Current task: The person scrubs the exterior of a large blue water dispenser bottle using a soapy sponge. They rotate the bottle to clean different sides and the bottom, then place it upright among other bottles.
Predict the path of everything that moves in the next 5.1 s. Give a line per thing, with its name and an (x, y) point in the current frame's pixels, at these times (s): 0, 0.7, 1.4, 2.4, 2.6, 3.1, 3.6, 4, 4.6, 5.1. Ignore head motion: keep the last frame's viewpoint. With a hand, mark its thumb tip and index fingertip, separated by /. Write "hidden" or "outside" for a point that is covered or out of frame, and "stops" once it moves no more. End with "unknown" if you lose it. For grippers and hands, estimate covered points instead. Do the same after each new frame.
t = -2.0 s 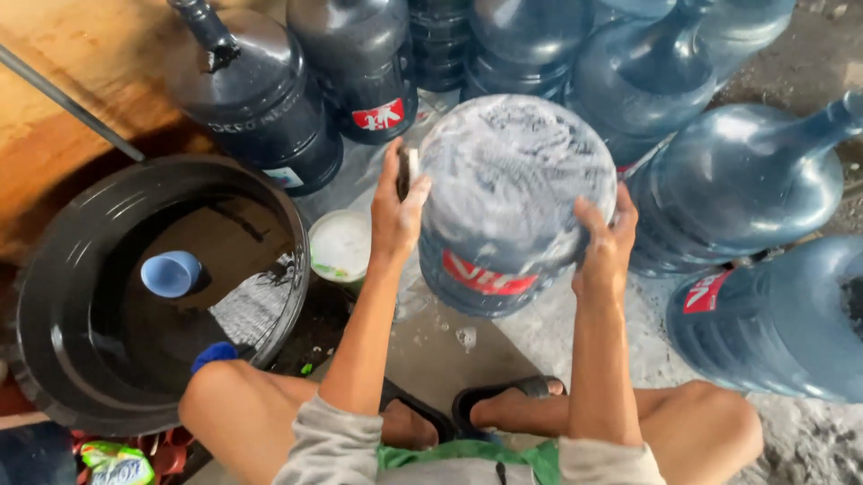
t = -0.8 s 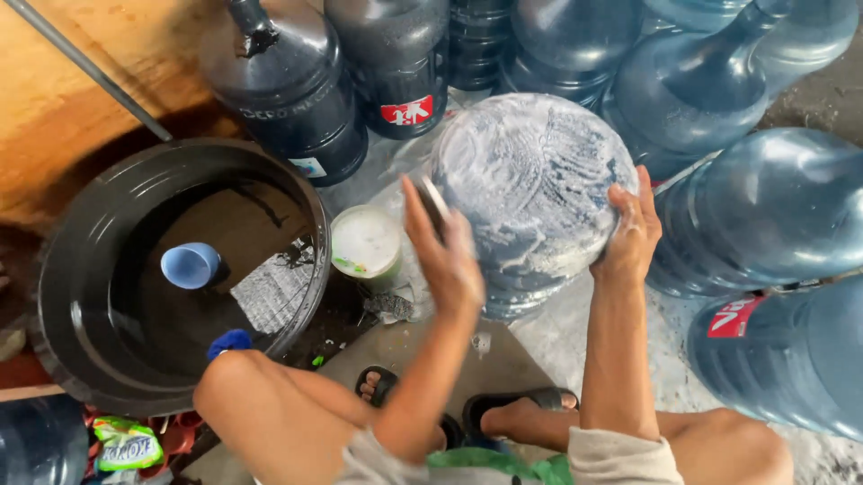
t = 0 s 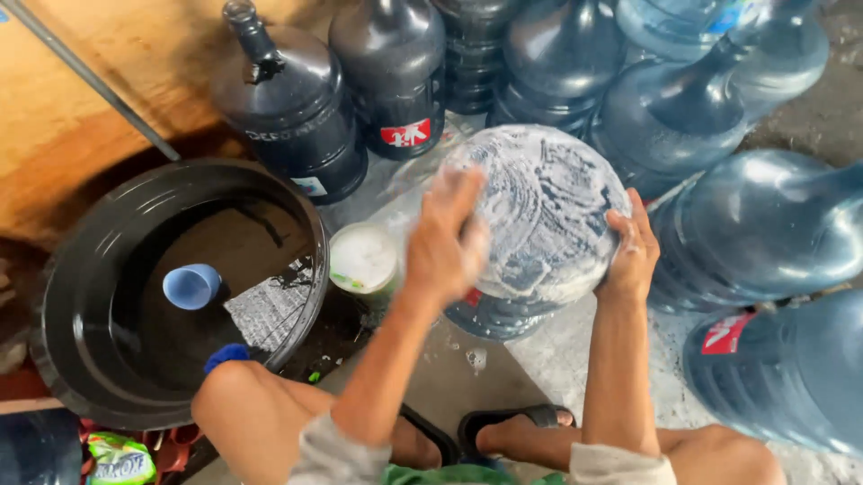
blue water bottle with red Vit label: (526, 229) (524, 220) (514, 225) (508, 222) (521, 220) (566, 283) (580, 339) (554, 339) (551, 257) (529, 294)
dark and white scrubbing sponge: (465, 216) (506, 247) (421, 185) (493, 280) (421, 179) (435, 307) (451, 337) (435, 316) (444, 171) (499, 210)
left hand: (478, 222)/(481, 172) (530, 268)/(534, 233) (429, 191)/(412, 160) (528, 286)/(468, 259) (435, 190)/(403, 163) (439, 302)/(431, 286) (450, 328)/(448, 321) (436, 305)/(436, 305) (450, 184)/(447, 140) (516, 223)/(498, 185)
right hand: (609, 217)/(633, 191) (609, 212)/(635, 197) (583, 204)/(609, 170) (568, 220)/(613, 205) (588, 227)/(630, 216) (687, 306)/(670, 285) (717, 328)/(708, 333) (687, 350)/(686, 340) (668, 322)/(661, 311) (621, 292)/(607, 282)

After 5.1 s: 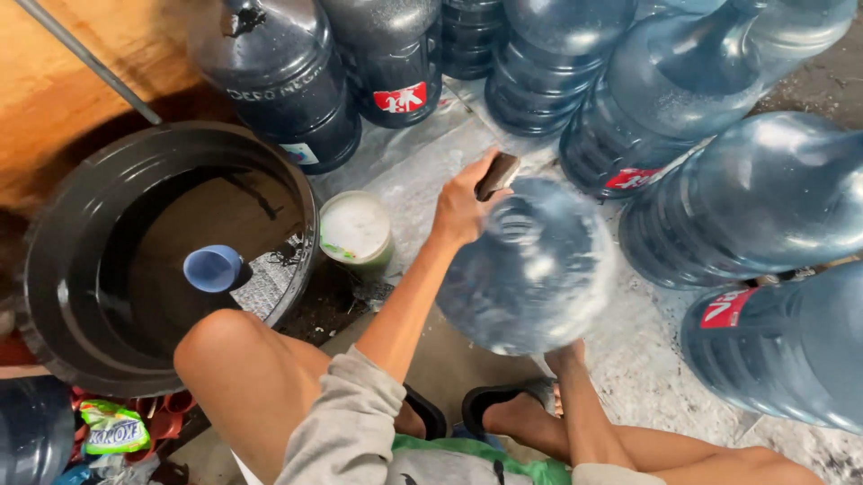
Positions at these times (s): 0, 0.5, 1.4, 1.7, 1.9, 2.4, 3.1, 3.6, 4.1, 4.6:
blue water bottle with red Vit label: (526, 267) (545, 261) (514, 271) (483, 249) (461, 228) (462, 228) (459, 222) (459, 205) (450, 214) (453, 208)
dark and white scrubbing sponge: (496, 176) (511, 198) (360, 234) (351, 216) (356, 234) (499, 179) (448, 189) (454, 234) (505, 201) (511, 159)
left hand: (514, 192)/(496, 150) (520, 215)/(502, 173) (366, 239)/(361, 227) (364, 232)/(338, 207) (366, 245)/(362, 243) (493, 200)/(495, 164) (451, 211)/(439, 168) (409, 228)/(435, 203) (463, 203)/(456, 178) (467, 199)/(445, 167)
right hand: (623, 266)/(610, 256) (612, 258)/(623, 235) (604, 235)/(622, 221) (565, 197)/(577, 185) (526, 179)/(540, 166) (510, 148)/(525, 147) (464, 191)/(500, 164) (427, 276)/(467, 209) (483, 214)/(520, 171) (508, 156)/(515, 147)

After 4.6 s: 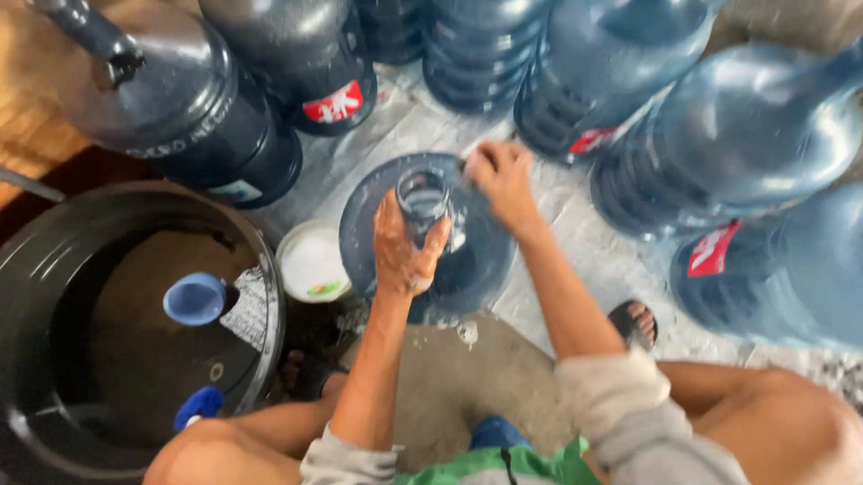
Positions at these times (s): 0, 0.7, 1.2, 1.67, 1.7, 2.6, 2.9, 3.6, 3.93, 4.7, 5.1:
dark and white scrubbing sponge: (476, 166) (493, 180) (497, 172) (497, 174) (497, 172) (484, 166) (503, 213) (487, 173) (491, 176) (485, 164) (498, 164)
left hand: (441, 229)/(409, 197) (431, 217)/(435, 213) (436, 219)/(393, 188) (440, 222)/(413, 193) (443, 225)/(417, 196) (438, 221)/(447, 218) (442, 220)/(419, 198) (442, 222)/(410, 188) stops
right hand: (472, 164)/(478, 150) (486, 178)/(496, 163) (487, 168)/(501, 157) (482, 170)/(498, 158) (481, 168)/(497, 156) (475, 157)/(473, 125) (490, 215)/(483, 167) (471, 152)/(464, 130) (477, 151)/(471, 127) (470, 158)/(460, 135) (489, 156)/(481, 133)

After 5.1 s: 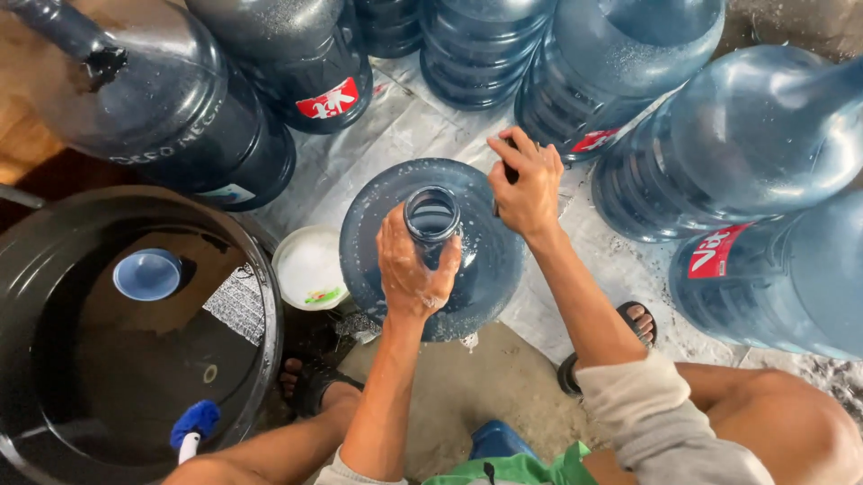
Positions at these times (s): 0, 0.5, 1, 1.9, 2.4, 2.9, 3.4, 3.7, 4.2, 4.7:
dark and white scrubbing sponge: (506, 172) (516, 164) (531, 177) (519, 187) (524, 200) (523, 181) (526, 173) (535, 176) (530, 184) (522, 190)
right hand: (496, 164)/(488, 140) (503, 158)/(495, 133) (506, 171)/(604, 142) (495, 195)/(514, 175) (496, 210)/(506, 195) (503, 198)/(523, 184) (508, 186)/(538, 160) (525, 176)/(572, 147) (520, 178)/(565, 169) (503, 190)/(561, 172)

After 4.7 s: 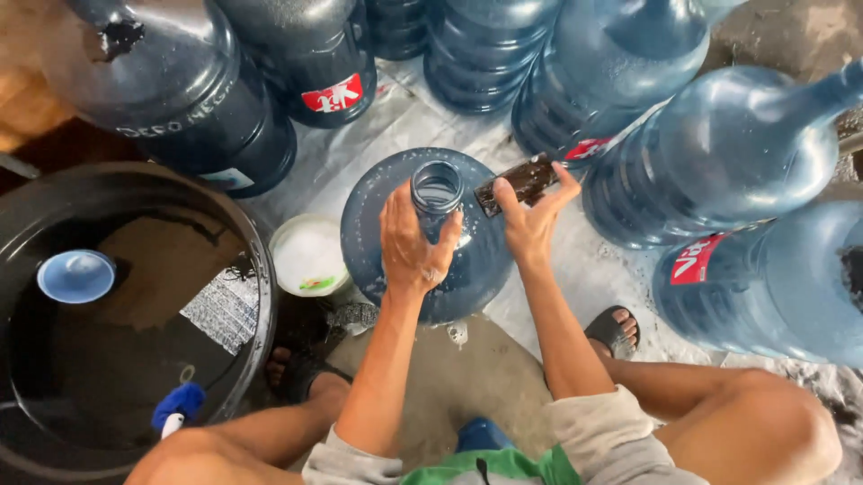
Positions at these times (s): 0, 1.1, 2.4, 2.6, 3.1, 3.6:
blue water bottle with red Vit label: (429, 236) (429, 256) (527, 267) (526, 266) (526, 283) (531, 274)
dark and white scrubbing sponge: (518, 185) (495, 300) (466, 319) (471, 316) (462, 309) (462, 309)
left hand: (457, 214)/(421, 178) (500, 349)/(474, 297) (484, 340)/(452, 308) (486, 342)/(457, 307) (475, 332)/(446, 298) (473, 330)/(447, 296)
right hand: (500, 183)/(555, 169) (500, 289)/(509, 256) (676, 256)/(688, 221) (675, 256)/(682, 221) (670, 285)/(677, 244) (663, 211)/(684, 207)

